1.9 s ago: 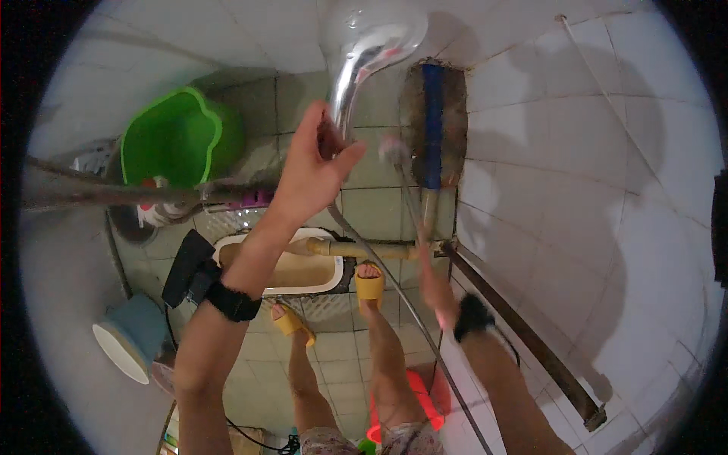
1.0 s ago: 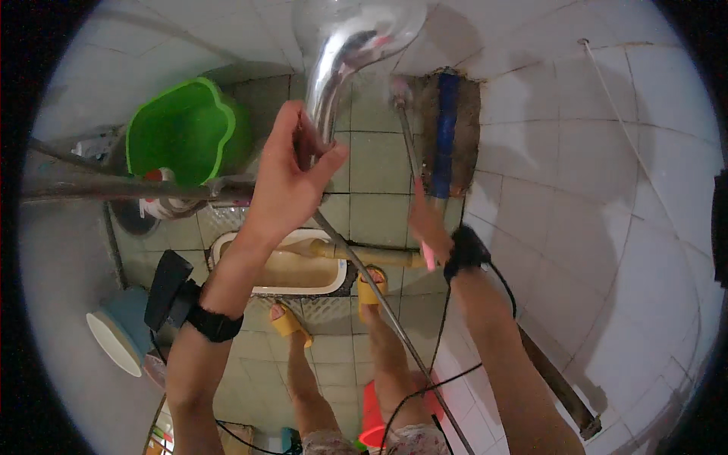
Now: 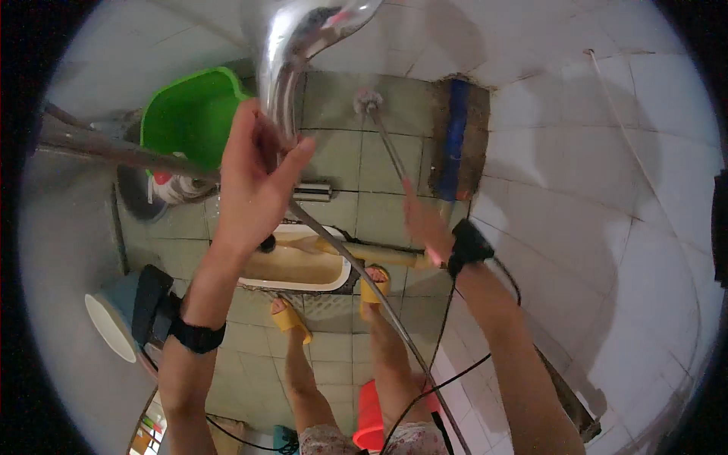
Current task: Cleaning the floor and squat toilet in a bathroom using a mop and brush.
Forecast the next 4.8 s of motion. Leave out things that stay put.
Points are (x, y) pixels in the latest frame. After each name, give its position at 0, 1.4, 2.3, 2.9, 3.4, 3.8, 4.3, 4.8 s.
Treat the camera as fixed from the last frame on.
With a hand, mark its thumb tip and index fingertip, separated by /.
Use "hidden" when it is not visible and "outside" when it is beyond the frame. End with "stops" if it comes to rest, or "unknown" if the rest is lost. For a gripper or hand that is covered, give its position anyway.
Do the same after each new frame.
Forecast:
chrome handheld shower head with hose: (286, 51) (226, 107) (193, 141) (176, 119) (222, 77) (300, 53) (411, 22) (482, 22)
long toilet brush with pink grip: (400, 173) (411, 249) (367, 197) (349, 198) (366, 141) (446, 172) (431, 242) (429, 247)
left hand: (306, 141)/(288, 118) (252, 178)/(229, 159) (235, 204)/(211, 190) (232, 181)/(206, 169) (269, 143)/(243, 127) (334, 142)/(313, 120) (429, 118)/(405, 101) (490, 88)/(465, 70)
right hand: (415, 210)/(412, 184) (433, 288)/(428, 263) (402, 230)/(389, 207) (395, 226)/(372, 204) (402, 173)/(386, 149) (447, 204)/(448, 179) (437, 286)/(442, 262) (436, 292)/(442, 266)

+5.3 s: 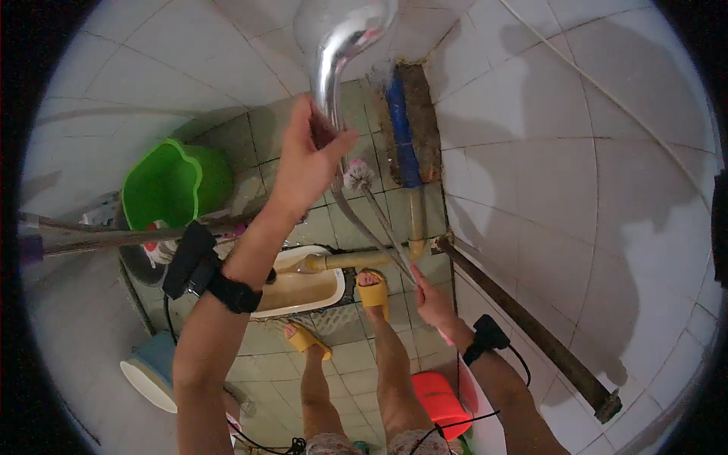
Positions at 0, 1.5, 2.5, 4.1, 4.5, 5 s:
chrome handheld shower head with hose: (332, 57) (394, 62) (462, 34) hidden hidden hidden
long toilet brush with pink grip: (398, 245) (451, 188) (480, 201) (580, 293) (567, 309) (551, 314)
left hand: (351, 132)/(331, 121) (406, 180)/(383, 131) (476, 196)/(435, 166) unknown
right hand: (418, 288)/(416, 265) (441, 227)/(439, 243) (473, 264)/(462, 276) (509, 402)/(488, 400) (517, 388)/(501, 389) (510, 385)/(493, 382)

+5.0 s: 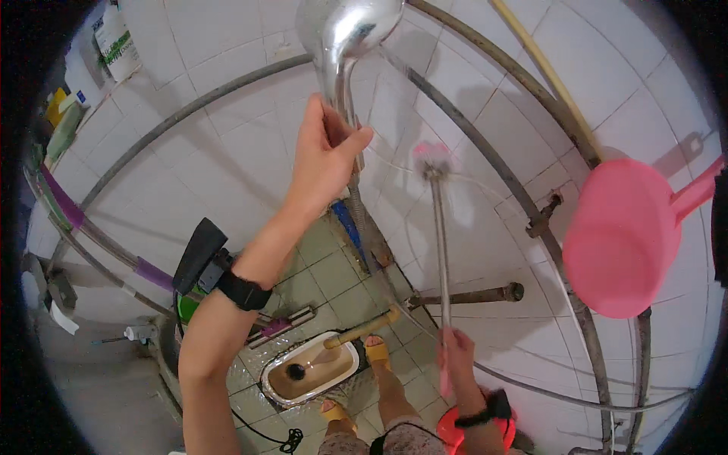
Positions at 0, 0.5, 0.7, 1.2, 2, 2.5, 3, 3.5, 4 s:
chrome handheld shower head with hose: (339, 57) (334, 52) (332, 39) (298, 79) (383, 102) (372, 188) (379, 216) (352, 246) (343, 272)
long toilet brush with pink grip: (444, 271) (431, 234) (439, 236) (385, 228) (467, 281) (472, 325) (456, 347) (419, 311) (425, 346)
left hand: (371, 130)/(341, 128) (362, 131)/(340, 120) (363, 116)/(329, 114) (331, 144)/(305, 143) (416, 209)/(372, 198) (393, 280)/(377, 262) (393, 296)/(364, 285) (366, 296)/(351, 286) (356, 308)/(346, 297)
right hand: (447, 330)/(440, 337) (437, 293)/(428, 301) (444, 308)/(434, 316) (391, 248)/(386, 259) (471, 346)/(458, 348) (471, 389)/(466, 388) (461, 407)/(463, 403) (424, 344)/(421, 352) (424, 371)/(422, 379)

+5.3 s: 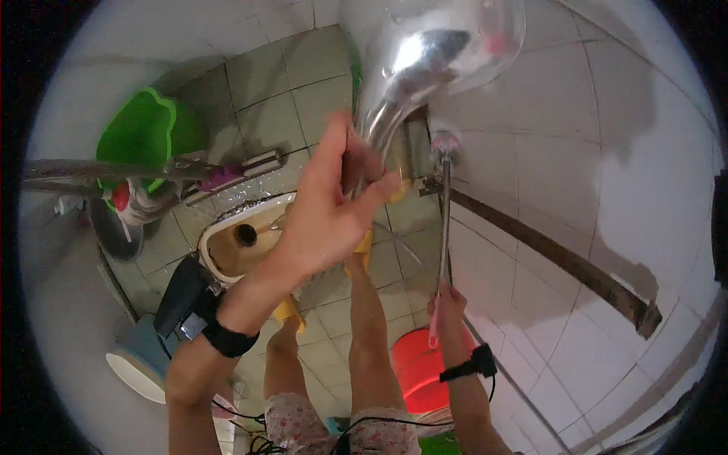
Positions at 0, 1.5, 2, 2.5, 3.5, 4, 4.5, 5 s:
chrome handheld shower head with hose: (400, 91) (421, 171) (376, 125) (422, 139) (435, 160) (613, 449) (627, 431) (540, 309)
long toilet brush with pink grip: (445, 239) (516, 367) (426, 202) (432, 212) (428, 228) (449, 409) (484, 400) (441, 255)
left hand: (392, 181)/(364, 162) (390, 304)/(358, 273) (364, 231)/(361, 176) (408, 226)/(409, 185) (409, 266)/(397, 235) outside outside (476, 376)/(482, 365)
right hand: (444, 278)/(440, 290) (515, 418)/(499, 408) (424, 238)/(432, 218) (427, 249)/(436, 223) (413, 262)/(420, 253) (426, 450)/(430, 429) (477, 420)/(470, 407) (433, 272)/(426, 279)

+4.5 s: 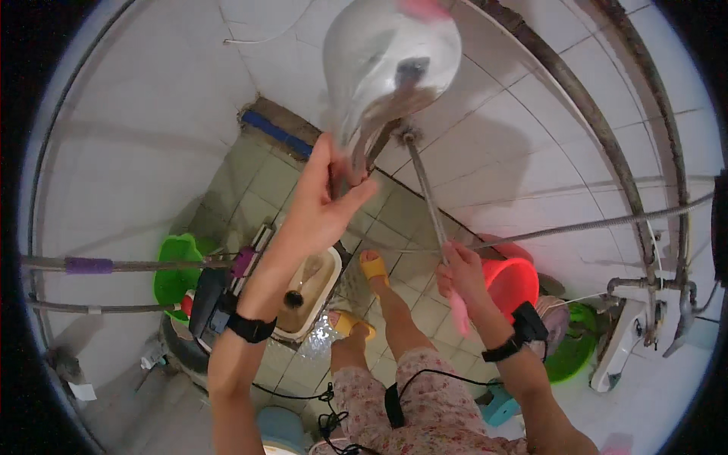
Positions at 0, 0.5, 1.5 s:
chrome handheld shower head with hose: (371, 105) (335, 142) (330, 141)
long toilet brush with pink grip: (438, 225) (387, 194) (426, 224)
left hand: (372, 182)/(356, 148) (348, 192)/(334, 181) (343, 176)/(331, 173)
right hand: (447, 242)/(443, 242) (393, 208)/(393, 215) (435, 238)/(433, 227)

